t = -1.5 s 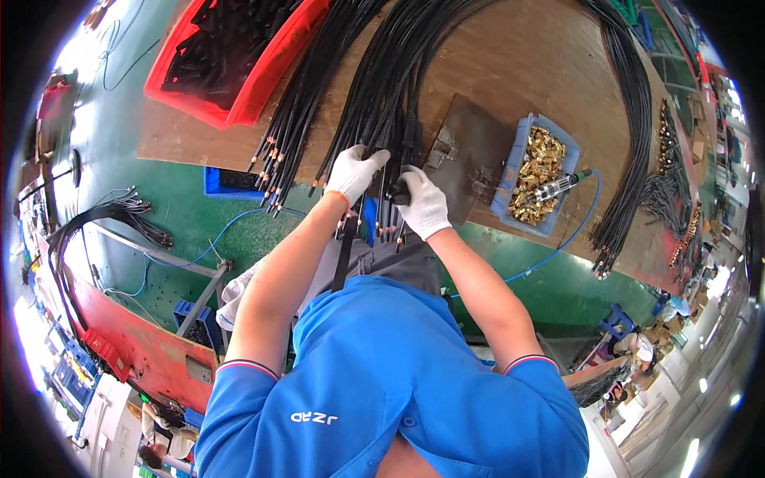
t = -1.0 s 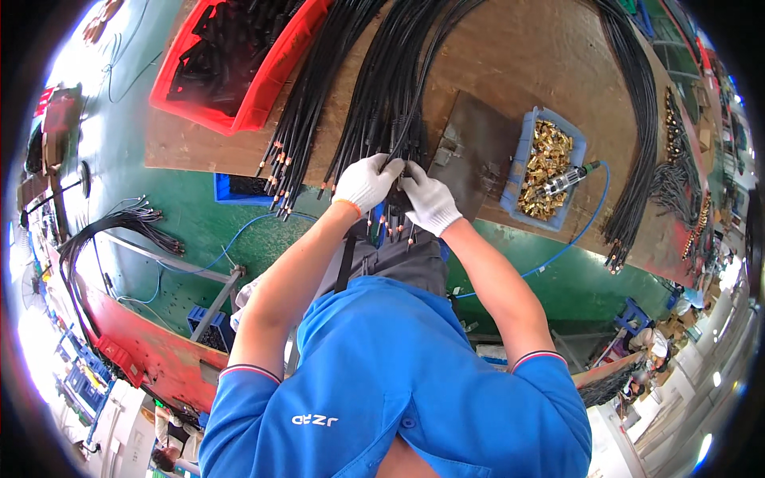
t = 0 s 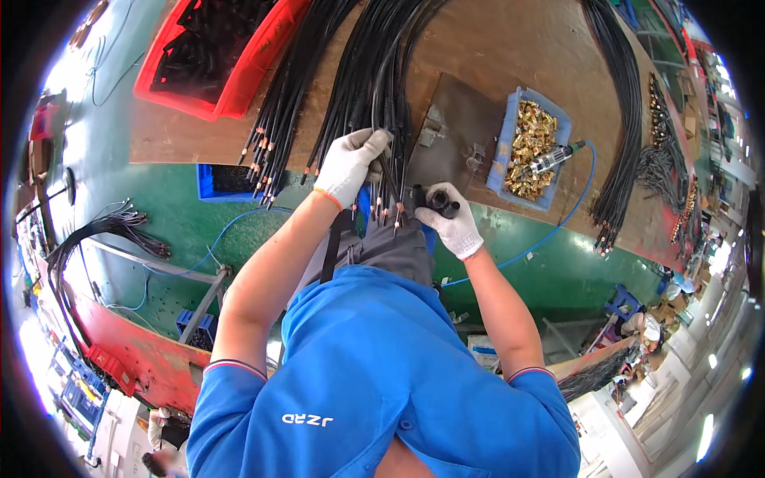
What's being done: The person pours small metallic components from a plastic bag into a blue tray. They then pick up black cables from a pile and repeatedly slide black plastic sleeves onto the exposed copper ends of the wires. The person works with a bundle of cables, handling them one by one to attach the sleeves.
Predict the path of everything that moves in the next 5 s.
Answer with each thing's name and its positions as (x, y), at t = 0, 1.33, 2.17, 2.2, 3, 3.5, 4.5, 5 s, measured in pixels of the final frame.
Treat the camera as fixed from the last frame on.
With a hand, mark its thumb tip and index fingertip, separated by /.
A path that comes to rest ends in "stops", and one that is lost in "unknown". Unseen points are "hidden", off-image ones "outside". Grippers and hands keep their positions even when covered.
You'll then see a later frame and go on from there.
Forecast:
bundle of black cables: (373, 72) (366, 75) (370, 71) (372, 71) (378, 54) (376, 66) (382, 78) (384, 79)
handful of black plastic sleeves: (436, 202) (403, 169) (444, 140) (444, 140) (435, 136) (424, 157) (398, 219) (402, 238)
left hand: (385, 134)/(391, 143) (389, 154)/(382, 154) (352, 133)/(326, 114) (352, 134)/(327, 115) (338, 124)/(329, 126) (338, 129)/(326, 124) (374, 134)/(374, 135) (378, 133)/(377, 136)
right hand: (418, 214)/(429, 200) (386, 180)/(391, 168) (423, 136)/(429, 142) (423, 140)/(430, 145) (416, 134)/(416, 133) (404, 162)/(409, 153) (393, 237)/(391, 208) (394, 254)/(391, 224)

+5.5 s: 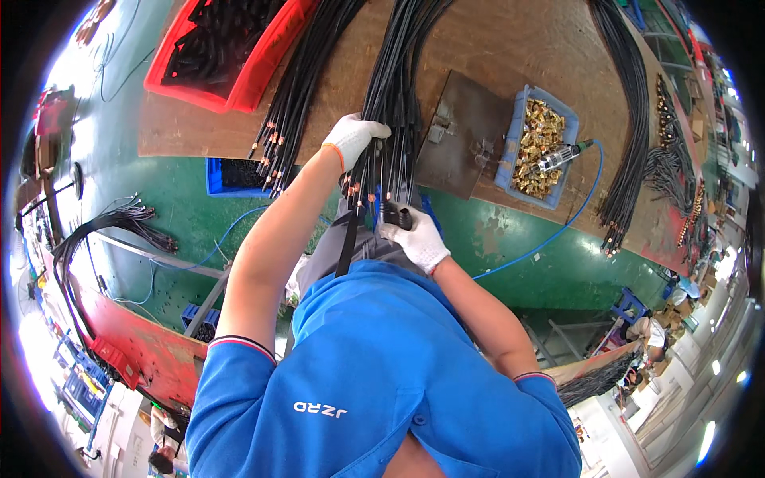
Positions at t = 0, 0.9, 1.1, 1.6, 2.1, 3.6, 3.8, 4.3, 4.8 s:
bundle of black cables: (393, 72) (382, 67) (384, 67) (388, 73) (388, 73) (393, 47) (388, 74) (393, 57) (391, 56)
handful of black plastic sleeves: (397, 216) (406, 149) (397, 172) (398, 220) (398, 223) hidden hidden hidden hidden
left hand: (388, 132)/(384, 132) (361, 120)/(366, 126) (368, 126)/(370, 129) (382, 126)/(378, 128) (383, 127)/(379, 125) (361, 126)/(352, 126) (360, 127)/(352, 124) (365, 130)/(359, 129) (365, 128)/(359, 128)
right hand: (381, 227)/(381, 210) (406, 120)/(400, 130) (387, 176)/(385, 170) (385, 233)/(386, 211) (384, 235)/(387, 217) (380, 41)/(383, 43) (313, 18)/(319, 3) (302, 9)/(261, 2) (289, 28)/(271, 14)

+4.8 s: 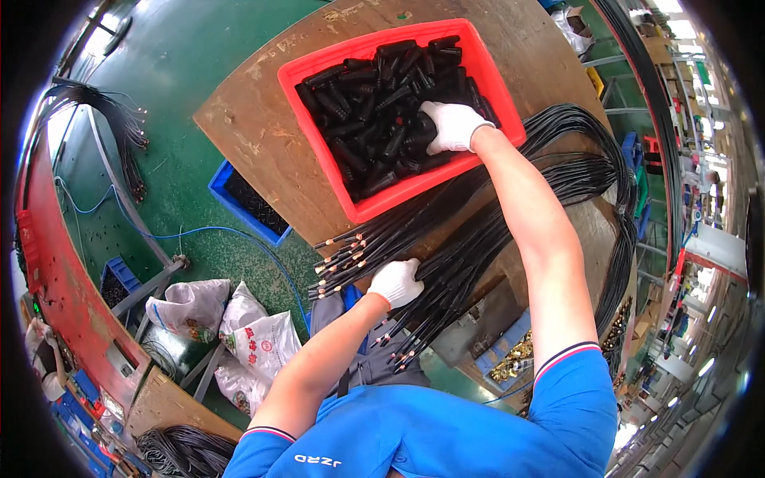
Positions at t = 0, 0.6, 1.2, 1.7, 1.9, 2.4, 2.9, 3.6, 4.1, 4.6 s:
bundle of black cables: (478, 239) (481, 234) (517, 226) (509, 242) (511, 244) (490, 244) (489, 266) (483, 264) (484, 253) (488, 250)
handful of black plastic sleeves: (424, 127) (435, 109) (492, 267) (480, 329) (483, 313) (475, 331) (460, 370) (447, 388) (454, 335) (480, 288)
left hand: (420, 283)/(412, 274) (419, 282)/(412, 273) (451, 278)/(436, 290) (452, 290)/(450, 298) (456, 296)/(454, 303) (433, 289)/(432, 290) (463, 310)/(460, 310) (461, 309)/(458, 308) (458, 309)/(451, 303) (444, 288)/(442, 295)
right hand: (434, 151)/(426, 115) (430, 131)/(425, 110) (478, 285)/(483, 260) (464, 334)/(477, 320) (464, 310)/(483, 303) (460, 333)/(464, 329) (445, 381)/(448, 365) (439, 403)/(432, 374) (438, 340)/(439, 324) (463, 288)/(464, 284)

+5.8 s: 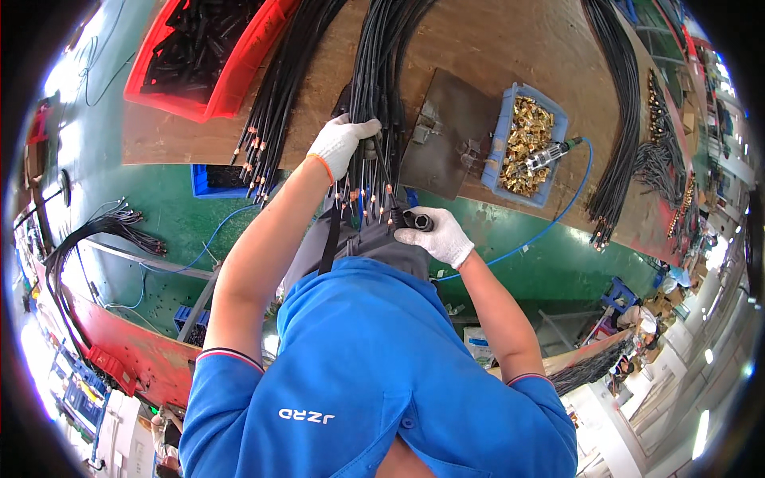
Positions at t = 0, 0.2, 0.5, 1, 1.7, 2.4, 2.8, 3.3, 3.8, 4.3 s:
bundle of black cables: (377, 66) (377, 65) (375, 61) (366, 47) (370, 64) (373, 63) (370, 54) (365, 52) (370, 57) (369, 60)
handful of black plastic sleeves: (412, 221) (414, 218) (406, 187) (399, 84) (398, 203) (399, 210) (382, 131) (415, 110) (399, 168) (402, 200)
left hand: (378, 123)/(375, 125) (378, 123)/(374, 125) (383, 126)/(379, 129) (347, 111)/(349, 126) (368, 119)/(365, 124) (377, 120)/(373, 122) (360, 112)/(355, 125) (350, 114)/(351, 121) (361, 121)/(363, 121) (366, 115)/(365, 120)
right hand: (399, 235)/(401, 226) (398, 233)/(399, 230) (385, 198)/(384, 200) (380, 85)/(384, 93) (380, 220)/(382, 201) (380, 225)/(381, 221) (362, 134)/(361, 133) (384, 109)/(390, 112) (388, 174)/(389, 150) (392, 212)/(391, 196)

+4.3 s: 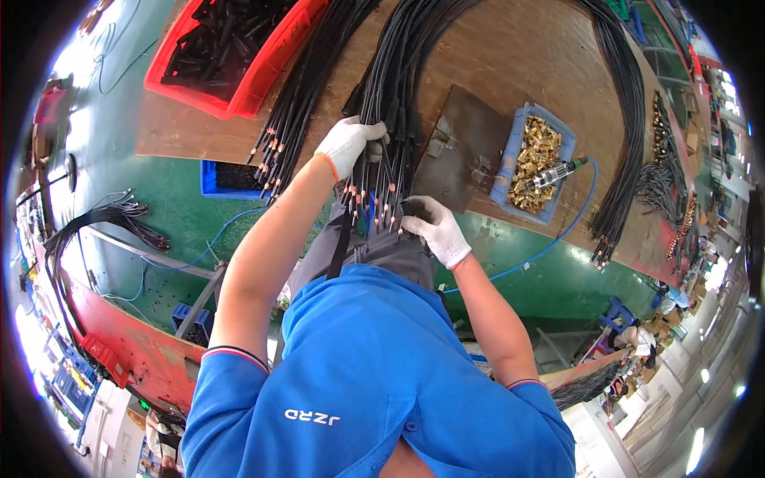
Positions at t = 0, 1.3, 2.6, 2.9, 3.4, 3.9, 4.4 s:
bundle of black cables: (391, 72) (390, 62) (390, 72) (392, 73) (398, 69) (393, 52) (391, 39)
handful of black plastic sleeves: (415, 210) (400, 148) (411, 203) (412, 226) (413, 214) (397, 110) hidden
left hand: (384, 125)/(383, 131) (387, 123)/(380, 134) (384, 122)/(382, 129) (391, 123)/(389, 128) (401, 128)/(396, 132) (369, 122)/(365, 138) (377, 134)/(378, 150)
right hand: (404, 221)/(404, 206) (386, 150)/(395, 140) (398, 210)/(398, 192) (398, 239)/(400, 214) (398, 223)/(400, 207) (391, 104)/(400, 101) (257, 42)/(260, 25)

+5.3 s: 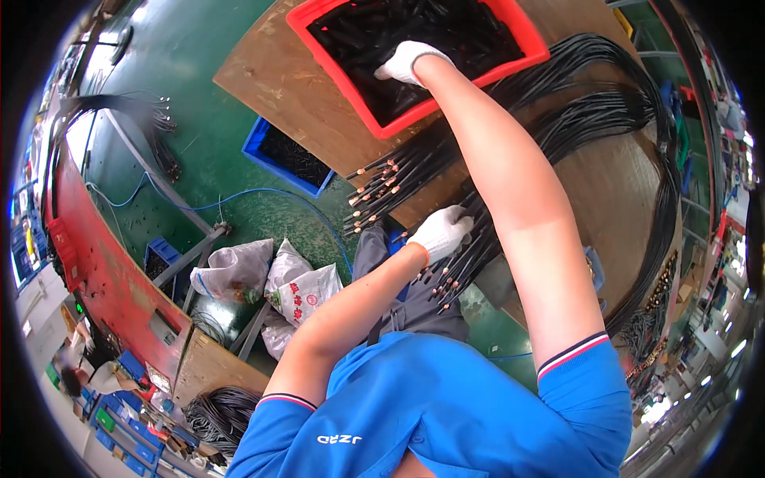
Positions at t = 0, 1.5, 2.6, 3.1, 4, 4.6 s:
bundle of black cables: (544, 137) (530, 185) (530, 171) (533, 169) (532, 186) (525, 168)
handful of black plastic sleeves: hidden (461, 296) (452, 284) (505, 202) (473, 297) (467, 258)
left hand: (473, 222)/(472, 224) (489, 226)/(477, 231) (487, 237)/(474, 237) (474, 207)/(468, 221) (500, 230)/(492, 235) (488, 236)/(478, 235)
right hand: (380, 76)/(395, 67) (452, 308)/(457, 286) (448, 280)/(442, 271) (511, 189)/(505, 188) (462, 308)/(467, 282) (459, 267)/(467, 253)

